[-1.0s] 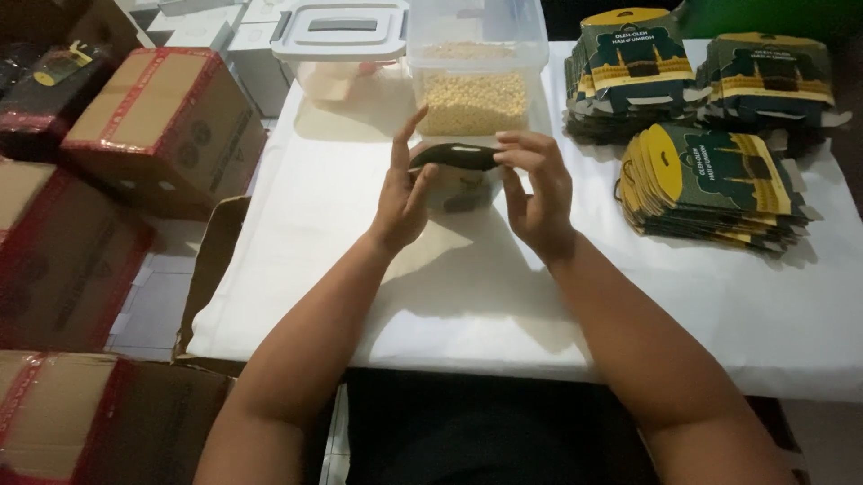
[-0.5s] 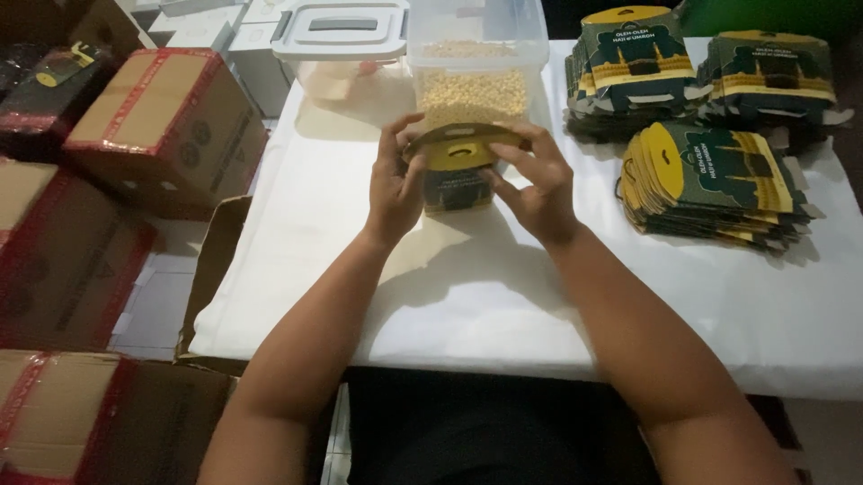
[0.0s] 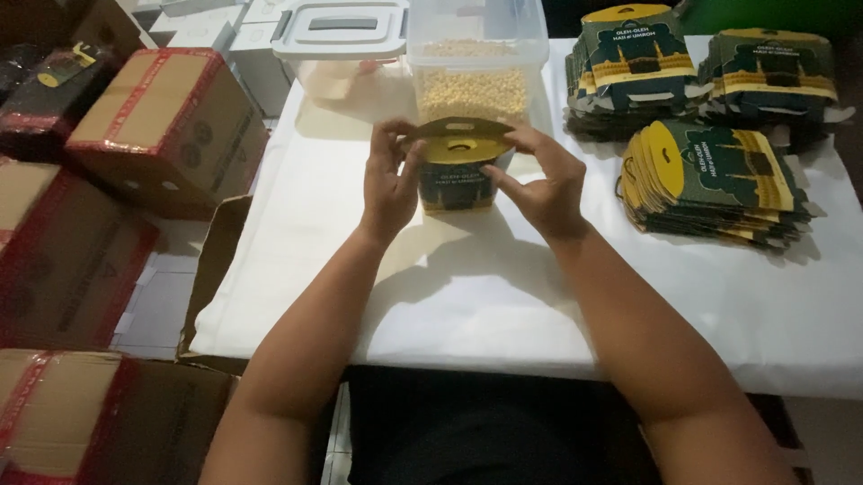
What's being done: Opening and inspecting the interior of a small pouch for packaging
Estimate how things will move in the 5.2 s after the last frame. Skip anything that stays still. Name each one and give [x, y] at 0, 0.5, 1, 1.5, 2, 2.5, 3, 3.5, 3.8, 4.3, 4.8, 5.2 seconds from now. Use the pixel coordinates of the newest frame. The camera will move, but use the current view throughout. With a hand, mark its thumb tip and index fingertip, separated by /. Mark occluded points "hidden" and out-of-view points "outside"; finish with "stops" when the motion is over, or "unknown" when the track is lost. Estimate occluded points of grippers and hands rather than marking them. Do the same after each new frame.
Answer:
green and yellow cardboard pouch: [460, 170] [458, 171] [454, 174] [457, 174] [431, 171] [171, 171] hidden hidden hidden hidden hidden hidden
green and yellow cardboard pouch: [724, 167] [724, 167] [724, 167] [724, 167] [724, 167] [724, 167] [724, 167] [724, 167] [730, 186] [724, 161] [578, 125] [432, 133]
left hand: [420, 145]/[413, 129] [416, 148]/[411, 152] [423, 153]/[433, 169] [428, 150]/[436, 118] [423, 210]/[407, 154] [127, 193]/[112, 192] [362, 141]/[348, 113] [460, 195]/[461, 166] [459, 196]/[462, 168] [465, 203]/[469, 176] [416, 158]/[466, 163] [419, 136]/[426, 129]
right hand: [481, 168]/[508, 133] [483, 167]/[501, 157] [453, 180]/[464, 143] [485, 158]/[491, 134] [457, 243]/[458, 185] [455, 252]/[447, 207] [454, 236]/[449, 196] [668, 211]/[707, 140] [765, 206]/[759, 189] [734, 187]/[725, 175] [562, 119]/[570, 117] [520, 138]/[504, 101]

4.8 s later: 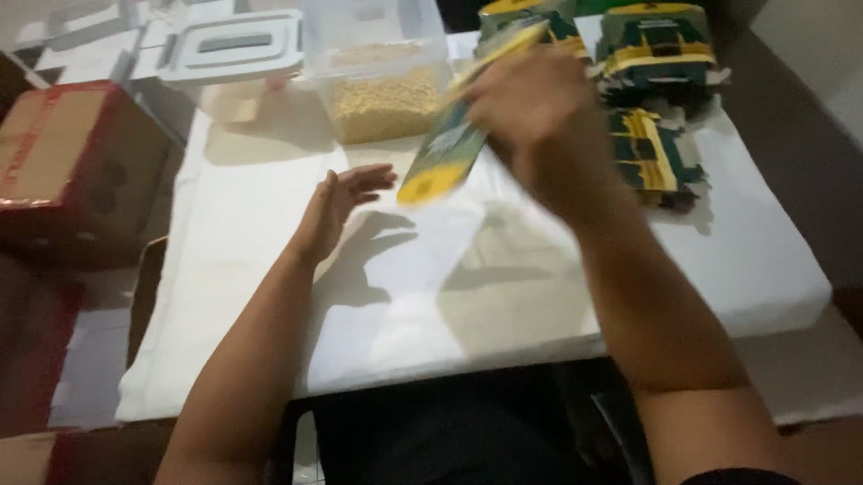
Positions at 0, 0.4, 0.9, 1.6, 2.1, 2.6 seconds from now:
green and yellow cardboard pouch: [461, 124] [338, 146] [354, 168] [362, 169] [371, 172] [371, 167]
left hand: [330, 172]/[387, 168] [326, 149]/[334, 141] [383, 219]/[303, 114] [407, 213]/[312, 114] [400, 201]/[330, 135] [357, 201]/[323, 132]
right hand: [457, 116]/[464, 113] [427, 139]/[402, 104] [366, 219]/[379, 135] [362, 217]/[370, 162] [385, 201]/[402, 166] [377, 181]/[377, 154]

